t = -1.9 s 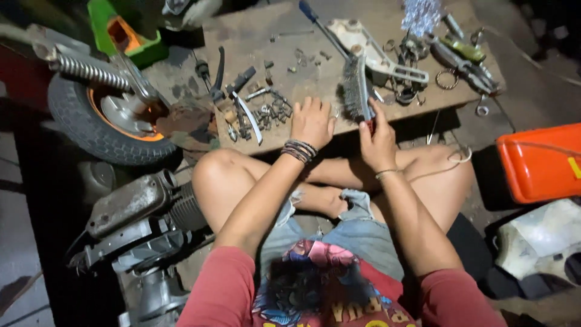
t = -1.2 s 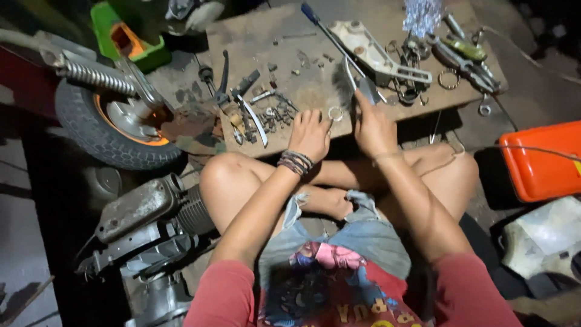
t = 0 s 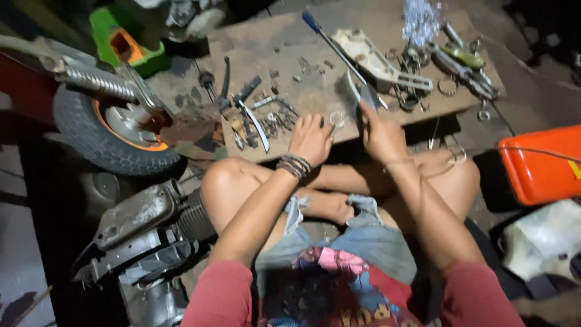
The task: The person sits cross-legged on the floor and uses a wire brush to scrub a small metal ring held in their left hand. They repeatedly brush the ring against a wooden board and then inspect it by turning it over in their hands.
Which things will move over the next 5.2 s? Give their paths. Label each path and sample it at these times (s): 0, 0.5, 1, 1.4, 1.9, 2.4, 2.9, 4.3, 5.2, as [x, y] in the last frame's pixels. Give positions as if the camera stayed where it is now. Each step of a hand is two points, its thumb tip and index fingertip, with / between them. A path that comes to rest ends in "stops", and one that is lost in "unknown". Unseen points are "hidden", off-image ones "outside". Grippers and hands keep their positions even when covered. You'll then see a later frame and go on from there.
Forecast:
wire brush: [354, 93] [349, 94] [358, 93] [345, 99] [347, 100] [353, 99] [356, 101] [337, 100] [349, 94]
right hand: [369, 127]/[362, 104] [366, 134]/[360, 108] [371, 132]/[365, 106] [363, 136]/[358, 111] [365, 133]/[358, 110] [363, 133]/[364, 106] [366, 135]/[368, 110] [358, 131]/[351, 109] [369, 126]/[359, 104]

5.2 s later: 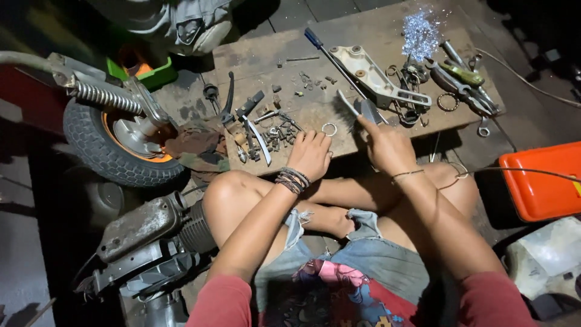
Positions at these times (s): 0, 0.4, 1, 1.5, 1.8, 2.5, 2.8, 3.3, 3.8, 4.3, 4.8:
wire brush: [350, 109] [337, 122] [348, 112] [355, 106] [352, 106] [349, 108] [356, 102] [338, 106] [345, 104] [341, 122] [354, 111]
right hand: [370, 140]/[360, 118] [361, 150]/[353, 130] [369, 146]/[360, 123] [374, 136]/[366, 116] [375, 140]/[364, 118] [369, 139]/[360, 116] [377, 138]/[369, 114] [358, 138]/[350, 115] [367, 136]/[358, 115] [370, 151]/[359, 132] [380, 139]/[368, 119]

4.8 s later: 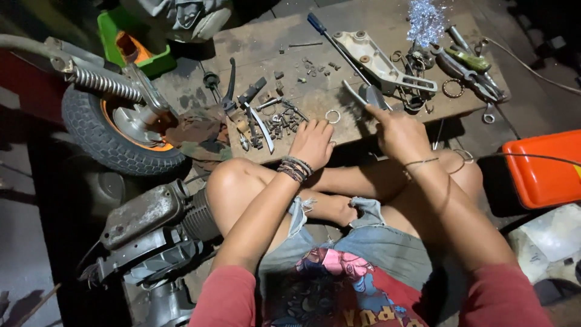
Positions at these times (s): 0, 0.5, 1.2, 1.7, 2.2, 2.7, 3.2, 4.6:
wire brush: [356, 100] [344, 112] [345, 114] [348, 107] [354, 98] [347, 105] [343, 109] [353, 101]
right hand: [381, 128]/[370, 108] [374, 136]/[362, 124] [373, 137]/[362, 121] [373, 132]/[364, 116] [379, 125]/[369, 108] [379, 126]/[366, 112] [375, 128]/[362, 117] [380, 127]/[369, 111]

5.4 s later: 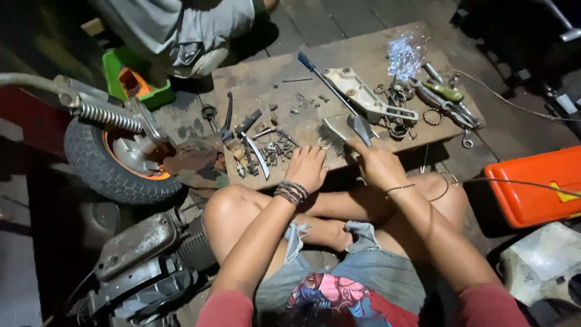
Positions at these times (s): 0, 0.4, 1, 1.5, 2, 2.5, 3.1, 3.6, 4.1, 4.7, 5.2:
wire brush: [335, 137] [338, 139] [334, 142] [348, 133] [345, 135] [342, 137] [342, 142] [349, 135] [340, 130] [343, 126] [328, 132]
right hand: [360, 161]/[352, 145] [361, 164]/[353, 145] [356, 165]/[349, 148] [371, 160]/[361, 141] [371, 158]/[358, 142] [367, 161]/[356, 141] [364, 165]/[354, 146] [370, 162]/[362, 142] [359, 154]/[354, 137] [355, 157]/[352, 135] [344, 162]/[342, 142]

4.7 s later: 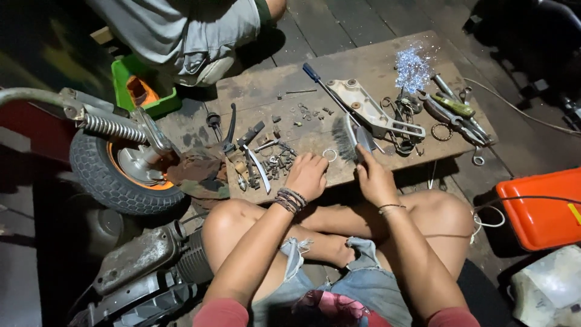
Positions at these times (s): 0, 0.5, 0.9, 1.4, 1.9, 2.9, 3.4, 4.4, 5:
wire brush: [348, 138] [332, 144] [340, 150] [344, 148] [353, 146] [351, 143] [343, 151] [347, 153] [341, 154]
right hand: [360, 170]/[357, 147] [348, 175]/[346, 154] [357, 179]/[356, 164] [362, 179]/[358, 158] [369, 175]/[366, 156] [369, 174]/[365, 154] [364, 178]/[361, 161] [363, 181]/[360, 165] [360, 182]/[357, 165]

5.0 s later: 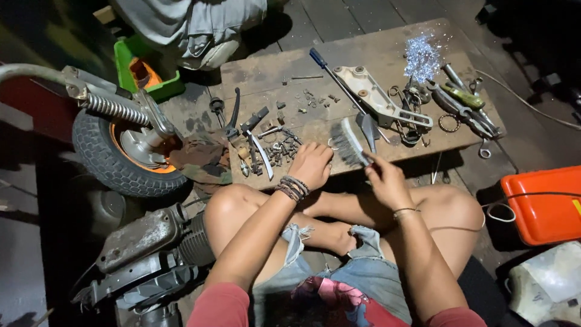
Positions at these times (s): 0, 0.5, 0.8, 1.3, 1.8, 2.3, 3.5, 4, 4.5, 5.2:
wire brush: [350, 143] [358, 133] [366, 130] [352, 138] [353, 136] [358, 132] [353, 135] [349, 137] [360, 129] [354, 131]
right hand: [367, 172]/[365, 155] [373, 164]/[372, 145] [381, 161]/[380, 143] [370, 167]/[369, 152] [370, 165]/[371, 150] [373, 162]/[376, 151] [371, 163]/[369, 148] [366, 166]/[365, 151] [374, 162]/[373, 145] [369, 163]/[363, 151]

